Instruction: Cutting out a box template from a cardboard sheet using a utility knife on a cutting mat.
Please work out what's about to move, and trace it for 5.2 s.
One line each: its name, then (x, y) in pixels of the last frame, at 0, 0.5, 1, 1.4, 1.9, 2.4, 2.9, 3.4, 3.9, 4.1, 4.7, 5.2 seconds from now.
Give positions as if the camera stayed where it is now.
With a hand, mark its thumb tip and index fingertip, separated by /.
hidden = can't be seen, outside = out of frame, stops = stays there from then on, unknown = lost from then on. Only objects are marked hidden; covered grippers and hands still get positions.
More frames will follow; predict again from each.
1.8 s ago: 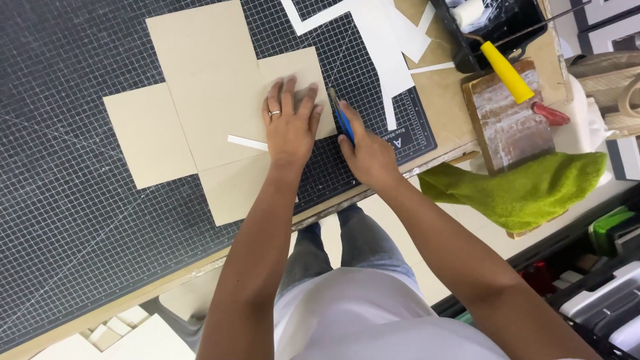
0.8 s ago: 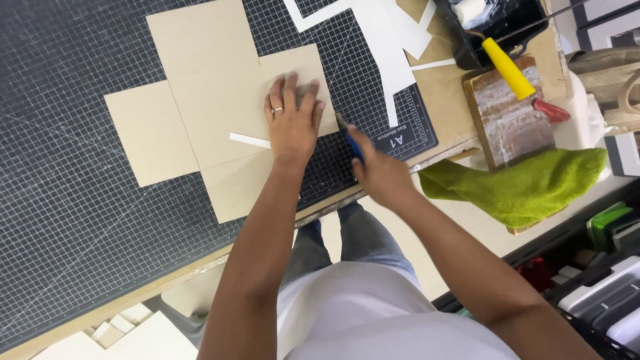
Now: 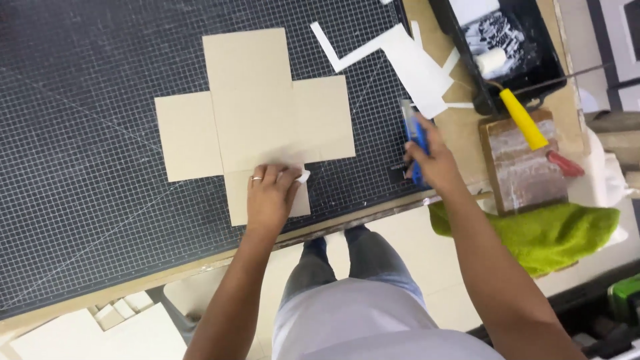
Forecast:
blue utility knife: (416, 143) (436, 155) (432, 130) (380, 108) (386, 109) (385, 113) (385, 107) (385, 104) (384, 104) (382, 104) stops
trimmed cross-shaped cardboard template: (256, 128) (256, 128) (256, 128) (268, 121) (137, 107) (31, 182) (56, 175) stops
cross-shaped cardboard template with white paper border: (95, 340) (95, 340) (95, 340) (95, 340) (95, 340) (95, 340) (95, 340) outside outside outside outside (73, 349)
short narrow white paper strip: (303, 176) (330, 185) (457, 98) hidden hidden hidden hidden hidden hidden hidden hidden hidden
left hand: (300, 182)/(299, 172) (314, 167)/(313, 163) (296, 105)/(284, 93) (189, 135)/(159, 131) (59, 134)/(33, 113) (85, 239)/(74, 220) (114, 358)/outside outside outside outside outside outside/(14, 290)
right hand: (410, 146)/(418, 114) (431, 156)/(447, 123) (424, 132)/(454, 105) (374, 108)/(398, 82) (377, 109)/(394, 81) (378, 109)/(392, 84) (380, 104)/(389, 80) (382, 100)/(387, 78) (381, 97)/(383, 81) (379, 96)/(382, 76) (378, 99)/(385, 76) (374, 104)/(386, 76)

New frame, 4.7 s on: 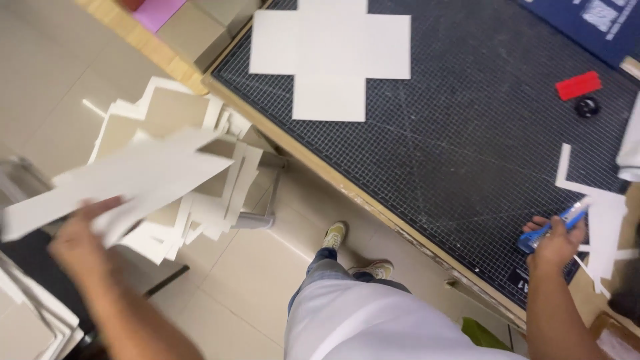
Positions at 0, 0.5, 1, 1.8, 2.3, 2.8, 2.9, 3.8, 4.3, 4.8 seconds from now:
blue utility knife: (556, 226) (552, 222) (582, 211) (612, 247) outside (593, 195) (597, 188) (598, 199) (572, 203) (567, 204)
cross-shaped cardboard template with white paper border: (125, 185) (339, 144) (446, 155) (465, 155) stops
wide white paper offcut with tail: (605, 232) (605, 232) (613, 238) outside (633, 257) (627, 238) stops
left hand: (120, 212)/(111, 197) (451, 12)/(395, 88) (575, 170)/(562, 147) (535, 209)/(547, 185) (549, 199)/(555, 184) (557, 198)/(570, 181) (553, 198)/(568, 181) (536, 205)/(550, 186) stops
right hand: (557, 220)/(576, 212) (548, 220)/(573, 213) (577, 215)/(595, 202) (603, 250)/(632, 237) (635, 200)/outside (580, 201)/(607, 186) (588, 195)/(614, 179) (589, 201)/(618, 185) (561, 212)/(586, 194) (559, 213)/(579, 194)

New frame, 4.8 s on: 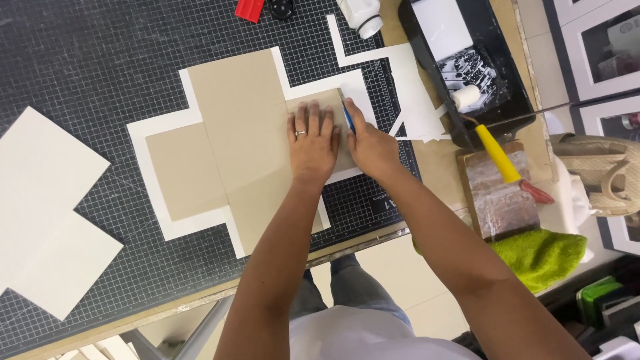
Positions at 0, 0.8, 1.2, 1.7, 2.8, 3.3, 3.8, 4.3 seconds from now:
blue utility knife: (348, 118) (360, 158) (369, 189) (387, 207) (347, 141) (347, 151) (339, 183) (328, 179)
cross-shaped cardboard template with white paper border: (249, 152) (249, 152) (249, 152) (249, 152) (260, 185) (250, 184) (203, 160) (184, 149)
left hand: (338, 130)/(329, 109) (337, 129)/(329, 110) (338, 129)/(330, 110) (336, 133)/(329, 117) (337, 222)/(307, 196) (313, 204)/(285, 165) (288, 223)/(257, 196) (285, 216)/(272, 206)
right hand: (351, 133)/(348, 100) (363, 176)/(361, 145) (374, 207)/(371, 176) (385, 220)/(383, 186) (354, 159)/(340, 126) (344, 158)/(331, 129) (347, 196)/(325, 170) (339, 177)/(309, 182)

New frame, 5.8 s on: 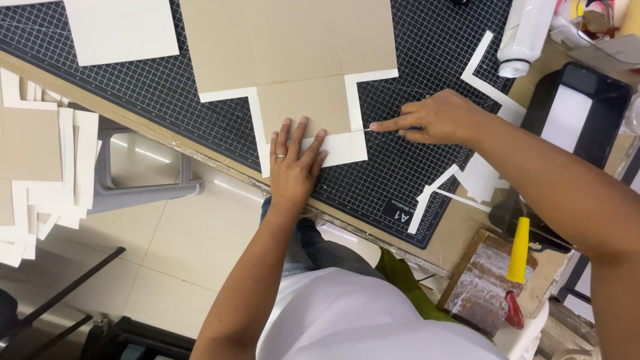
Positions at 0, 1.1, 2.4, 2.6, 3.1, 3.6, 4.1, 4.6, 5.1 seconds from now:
blue utility knife: (392, 128) (490, 108) (489, 99) (493, 103) outside (479, 162) (420, 148) (415, 147) (412, 148)
wide white paper offcut with tail: (487, 165) (487, 165) (473, 155) (474, 150) outside (508, 80) (447, 50) (440, 49) (442, 45)
long rectangular white paper offcut: hidden (329, 156) (400, 140) (411, 144) (454, 154) (459, 160) (464, 166) stops
left hand: (326, 152)/(325, 131) (319, 185)/(308, 150) (396, 168)/(388, 146) (398, 172)/(394, 144) (437, 181)/(433, 151) (433, 120)/(425, 84) (394, 117)/(410, 103) (399, 123)/(409, 106) (399, 122)/(409, 106)
right hand: (403, 131)/(374, 130) (483, 123)/(495, 112) (467, 124)/(493, 106) (473, 131)/(497, 113) (630, 81)/outside (461, 141)/(471, 155) (408, 160)/(426, 139) (402, 157)/(420, 134) (401, 158)/(417, 134)

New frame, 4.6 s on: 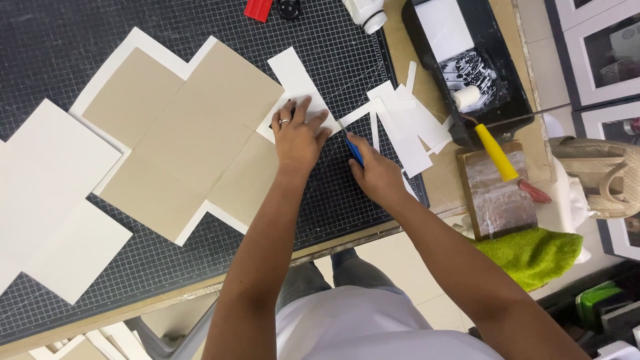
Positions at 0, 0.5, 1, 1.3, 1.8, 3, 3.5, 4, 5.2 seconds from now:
blue utility knife: (353, 147) (352, 150) (351, 148) (355, 152) (414, 125) (452, 70) (426, 58) (386, 100) (403, 91)
wide white paper offcut with tail: (302, 88) (300, 87) (300, 86) (304, 84) (331, 90) (331, 90) (331, 90) (318, 100) (327, 211)
rectangular white paper offcut: (424, 121) (424, 121) (424, 121) (424, 121) (424, 121) (419, 63) (401, 92) (322, 105) (350, 212)
long rectangular white paper offcut: (399, 130) (399, 130) (399, 130) (399, 130) (391, 119) (389, 72) (374, 87) (313, 102) (321, 210)
L-shaped white paper strip: hidden hidden hidden (388, 122) (388, 122) (388, 122) (388, 122) (376, 48) (387, 42)
thin L-shaped white paper strip: (401, 167) (401, 167) (401, 167) (401, 167) (401, 167) (401, 167) (401, 167) (401, 167) (388, 98)
left hand: (329, 132)/(325, 114) (329, 132)/(325, 114) (328, 132)/(324, 114) (328, 132)/(325, 114) (336, 139)/(331, 120) (346, 56)/(345, 55) (359, 34)/(363, 35) (295, 61)/(289, 44) (308, 199)/(298, 174)
right hand: (351, 161)/(348, 135) (350, 163)/(346, 137) (352, 162)/(347, 136) (362, 171)/(352, 145) (401, 142)/(418, 126) (426, 86)/(442, 80) (396, 76)/(412, 66) (370, 129)/(375, 105) (389, 114)/(404, 101)

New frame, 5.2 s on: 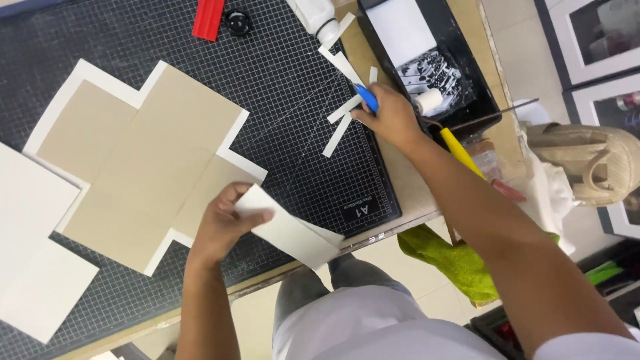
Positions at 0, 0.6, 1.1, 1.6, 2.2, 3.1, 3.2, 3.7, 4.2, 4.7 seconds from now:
blue utility knife: (365, 96) (346, 90) (315, 98) (240, 117) (214, 102) (168, 97) (200, 101) (260, 193) (256, 201) (258, 201)
cross-shaped cardboard template with white paper border: (152, 167) (152, 167) (152, 167) (144, 163) (143, 174) (160, 175) (171, 170) (171, 156) (180, 161) (180, 161)
wide white paper offcut with tail: (290, 228) (379, 192) (365, 198) stops
rectangular white paper offcut: (305, 232) (382, 194) hidden hidden hidden hidden hidden hidden hidden hidden
long rectangular white paper offcut: (286, 227) (379, 192) (365, 198) stops
left hand: (268, 219)/(257, 194) (366, 172)/(359, 150) (430, 260)/(438, 236) outside (194, 241)/(181, 233) (160, 254)/(155, 245) (157, 241)/(151, 232) (221, 202)/(205, 192) (233, 202)/(213, 193) (232, 203)/(213, 195)
right hand: (353, 121)/(368, 106) (345, 116)/(351, 99) (307, 121)/(316, 109) (246, 134)/(238, 107) (220, 122)/(217, 97) (189, 104)/(162, 90) (220, 110)/(198, 90) (275, 208)/(248, 179) (274, 207)/(247, 196) (276, 207)/(250, 195)

